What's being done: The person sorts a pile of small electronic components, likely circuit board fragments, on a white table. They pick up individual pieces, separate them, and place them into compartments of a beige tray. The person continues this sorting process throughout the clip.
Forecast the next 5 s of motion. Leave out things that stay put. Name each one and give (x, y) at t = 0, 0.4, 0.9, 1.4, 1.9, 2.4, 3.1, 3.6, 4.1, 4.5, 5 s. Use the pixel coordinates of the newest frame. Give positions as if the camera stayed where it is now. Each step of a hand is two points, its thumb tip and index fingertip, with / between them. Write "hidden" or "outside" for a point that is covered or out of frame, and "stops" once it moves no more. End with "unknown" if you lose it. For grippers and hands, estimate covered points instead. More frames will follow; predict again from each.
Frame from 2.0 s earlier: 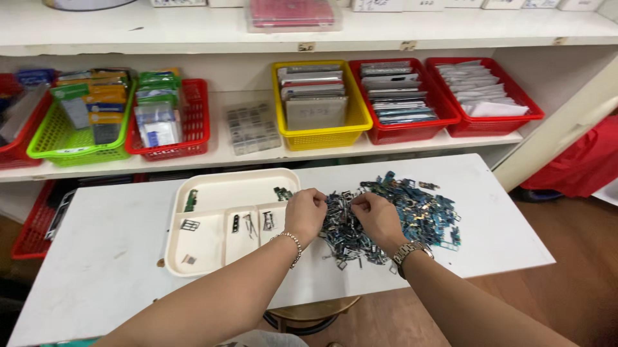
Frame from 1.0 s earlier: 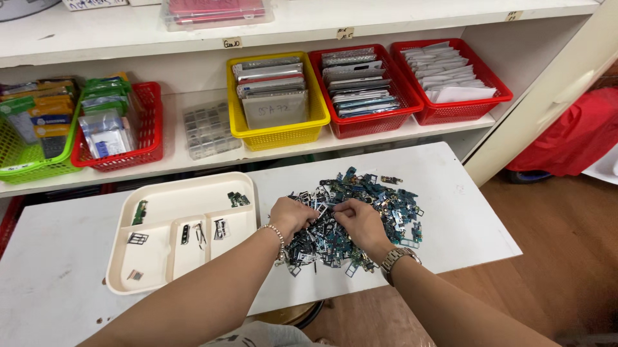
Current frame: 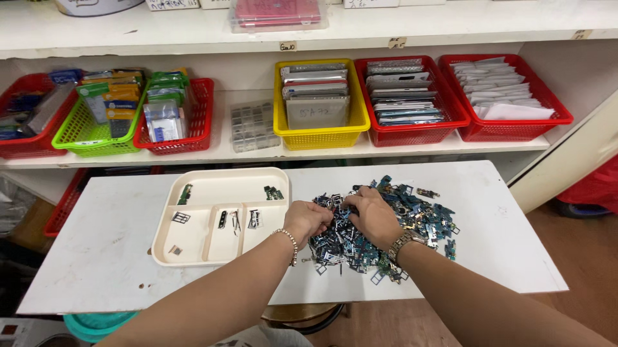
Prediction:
silver SIM tray: hidden hidden hidden hidden hidden hidden hidden hidden hidden (370, 202) (345, 194)
thin gold strip: hidden hidden (337, 207) (267, 208) hidden hidden (231, 220) stops
left hand: (331, 217)/(330, 217) (326, 213)/(324, 216) (337, 208)/(336, 211) (264, 213)/(262, 215) (215, 224)/(206, 221) (257, 204)/(254, 207) (380, 215)/(381, 211) (359, 212)/(362, 209) (371, 223)/(364, 215) (370, 209)/(368, 210) (335, 197)/(337, 201)
right hand: (351, 217)/(346, 207) (351, 212)/(352, 209) (342, 208)/(338, 208) (266, 205)/(265, 207) (228, 216)/(229, 217) (264, 201)/(264, 205) (398, 219)/(407, 210) (387, 226)/(399, 214) (389, 225)/(397, 215) (396, 209)/(403, 198) (351, 192)/(348, 192)

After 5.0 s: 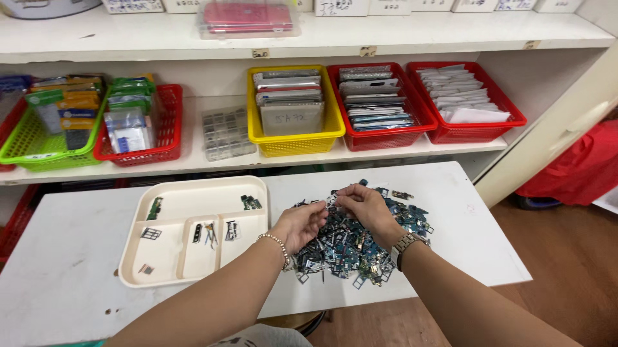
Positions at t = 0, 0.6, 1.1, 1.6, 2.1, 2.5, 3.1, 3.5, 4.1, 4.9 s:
silver SIM tray: (331, 200) (252, 221) (242, 225) stops
blue circuit board: hidden hidden hidden hidden hidden (374, 217) (359, 203) (358, 198) (305, 201) (272, 192)
left hand: (322, 204)/(324, 207) (233, 230)/(238, 232) (228, 241)/(236, 246) (253, 215)/(261, 228) (352, 217)/(356, 213) (370, 220)/(369, 215) (362, 206)/(364, 214) (355, 199)/(353, 198) (291, 201)/(295, 202) (240, 201)/(241, 201)
right hand: (338, 199)/(336, 198) (255, 222)/(256, 221) (245, 223)/(244, 226) (261, 222)/(260, 228) (379, 224)/(383, 219) (381, 225)/(392, 218) (369, 214)/(373, 209) (373, 204)/(370, 200) (316, 206)/(310, 204) (263, 195)/(273, 187)

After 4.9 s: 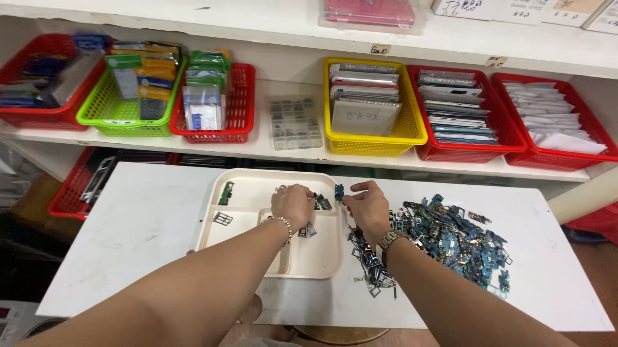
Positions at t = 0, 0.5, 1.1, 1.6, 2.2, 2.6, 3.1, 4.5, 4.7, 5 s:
blue circuit board: (339, 193) (345, 198) (318, 196) (311, 193) stops
black SIM tray frame: (431, 298) (431, 298) (431, 298) (431, 298) (431, 298) (431, 298) (431, 298) (431, 298) (431, 298) (435, 283)
left hand: (311, 200)/(310, 199) (324, 195)/(318, 194) (304, 191)/(304, 195) (369, 195)/(367, 198) (433, 236)/(434, 235) (414, 233)/(413, 233) (414, 242)/(412, 238) (437, 285)/(439, 264) (454, 304)/(451, 284) (446, 307)/(446, 294)
right hand: (343, 199)/(352, 191) (349, 203)/(356, 196) (320, 196)/(322, 195) (386, 201)/(384, 205) (456, 242)/(465, 238) (458, 237)/(472, 232) (450, 239)/(457, 237) (461, 277)/(469, 261) (463, 272)/(473, 254) (474, 270)/(483, 261)

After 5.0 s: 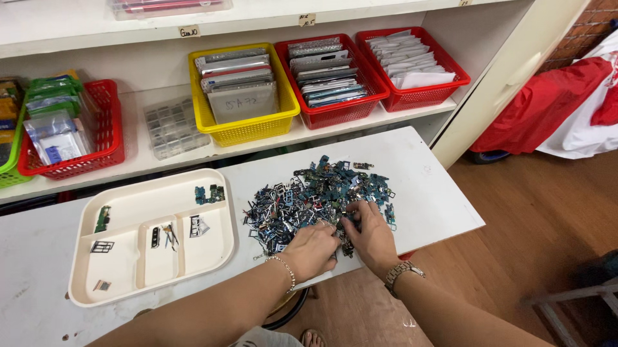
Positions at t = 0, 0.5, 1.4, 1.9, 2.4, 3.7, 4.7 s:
black SIM tray frame: (330, 242) (331, 223) hidden hidden hidden (205, 219) (185, 225)
left hand: (330, 262)/(330, 251) (326, 222)/(323, 223) (296, 225)/(290, 214) (295, 200)/(293, 204) (289, 207)/(286, 206) (188, 237)/(194, 238) (172, 244)/(177, 252)
right hand: (344, 221)/(352, 211) (336, 228)/(334, 221) (332, 213)/(330, 213) (324, 209)/(323, 210) (305, 199)/(305, 200) (212, 224)/(218, 213) (185, 235)/(189, 225)

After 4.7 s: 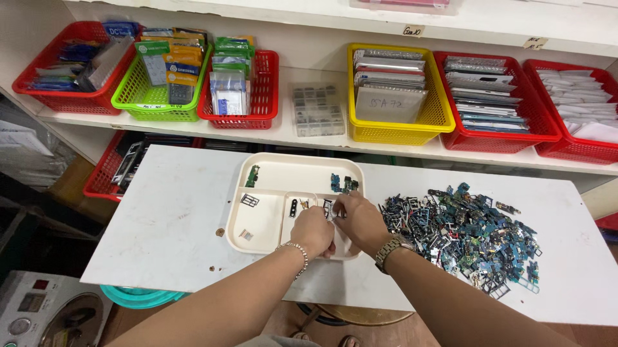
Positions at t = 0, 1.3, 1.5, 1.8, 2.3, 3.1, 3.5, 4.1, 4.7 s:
silver SIM tray: hidden (294, 195) (284, 201) (270, 195) (258, 196) (253, 199) stops
left hand: (328, 225)/(330, 233) (298, 204)/(302, 205) (282, 204)/(286, 206) (261, 208)/(268, 207) (258, 204)/(264, 202) (387, 197)/(394, 198) (417, 212)/(416, 216) (432, 208)/(432, 214) (465, 208)/(464, 210)
right hand: (337, 219)/(341, 212) (313, 196)/(307, 202) (293, 199)/(292, 203) (268, 192)/(272, 194) (262, 195)/(264, 196) (420, 212)/(417, 213) (462, 230)/(464, 224) (467, 220)/(471, 218) (508, 221)/(497, 227)

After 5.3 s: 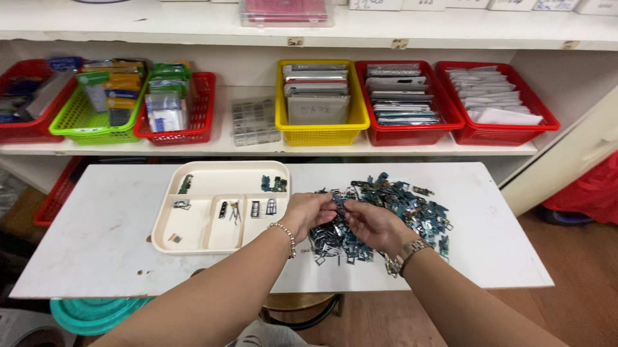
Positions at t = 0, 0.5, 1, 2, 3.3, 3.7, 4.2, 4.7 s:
teal circuit board: (339, 202) (268, 180) (270, 185) (281, 182) stops
left hand: (329, 196)/(330, 202) (263, 182)/(260, 182) (265, 181)/(262, 180) (305, 203)/(307, 203) (317, 200)/(318, 198) (326, 202)/(327, 202) stops
right hand: (349, 201)/(346, 206) (273, 186)/(270, 184) (260, 187)/(263, 184) (326, 195)/(327, 188) (320, 195)/(319, 197) (341, 195)/(333, 198) (336, 197)/(333, 200) (335, 199)/(336, 195)

